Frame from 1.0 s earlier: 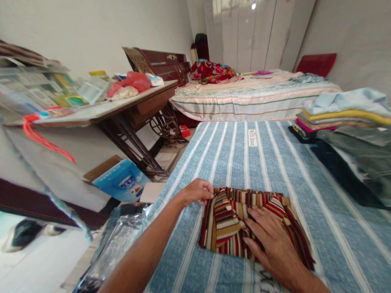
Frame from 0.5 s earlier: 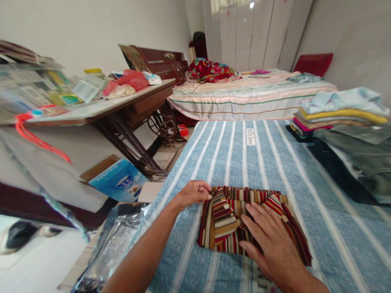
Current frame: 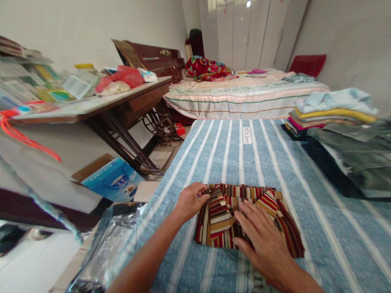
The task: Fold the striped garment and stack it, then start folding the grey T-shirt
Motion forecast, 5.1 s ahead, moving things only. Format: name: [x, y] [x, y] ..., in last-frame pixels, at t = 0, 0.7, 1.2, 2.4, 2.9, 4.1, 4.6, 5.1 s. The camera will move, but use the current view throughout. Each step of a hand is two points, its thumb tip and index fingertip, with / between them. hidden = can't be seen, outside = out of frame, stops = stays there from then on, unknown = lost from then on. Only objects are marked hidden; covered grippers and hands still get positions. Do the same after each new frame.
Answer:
left hand: [207, 196]/[208, 193] [207, 196]/[211, 188] [207, 193]/[207, 184] [207, 194]/[206, 185] [207, 193]/[206, 185] [208, 196]/[205, 197] [209, 193]/[201, 195] [211, 199]/[208, 200]
right hand: [241, 234]/[237, 215] [260, 238]/[269, 210] [271, 226]/[273, 206] [271, 227]/[274, 205] [270, 226]/[273, 206] [284, 221]/[284, 204] [282, 207]/[284, 201] [279, 217]/[284, 220]

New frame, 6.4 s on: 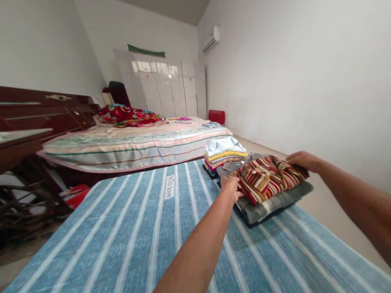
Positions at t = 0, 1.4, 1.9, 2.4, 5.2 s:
left hand: [241, 176]/[237, 173] [227, 272]/[232, 273] [216, 268]/[215, 259] [214, 287]/[204, 269] [220, 265]/[229, 256]
right hand: [288, 157]/[288, 160] [220, 270]/[221, 267] [200, 264]/[203, 262] [200, 274]/[202, 276] [214, 257]/[216, 264]

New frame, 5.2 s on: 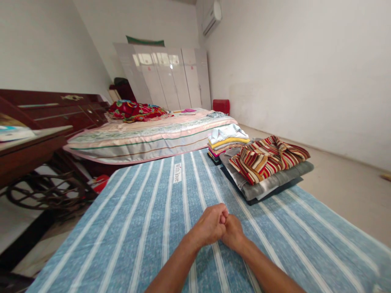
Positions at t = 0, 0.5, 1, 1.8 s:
left hand: [218, 230]/[227, 223] [223, 229]/[228, 223] [228, 233]/[229, 223] [223, 188]/[221, 187]
right hand: [215, 227]/[217, 232] [215, 227]/[220, 233] [217, 226]/[220, 231] [215, 223]/[213, 223]

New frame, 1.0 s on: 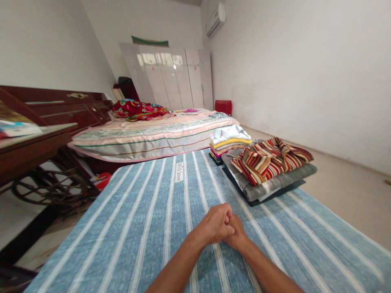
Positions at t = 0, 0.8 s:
left hand: [230, 233]/[232, 223] [226, 188]/[224, 187]
right hand: [218, 226]/[221, 231] [217, 222]/[214, 223]

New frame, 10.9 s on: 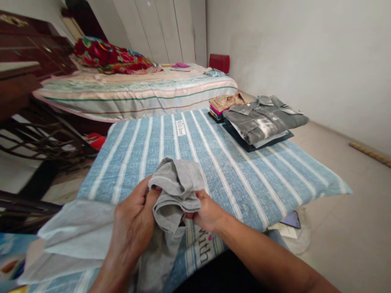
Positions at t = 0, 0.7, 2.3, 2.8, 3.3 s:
grey T-shirt: [156, 216] [131, 224] [171, 212] [162, 178] [155, 156]
left hand: [160, 181]/[164, 175] [182, 199]/[173, 190] [153, 237]/[148, 221] unknown

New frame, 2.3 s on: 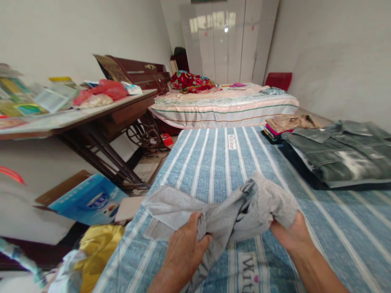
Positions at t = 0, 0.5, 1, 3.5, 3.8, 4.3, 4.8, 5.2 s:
grey T-shirt: [220, 218] [214, 182] [211, 160] [209, 177] [208, 171] [219, 169] [225, 169] [220, 170]

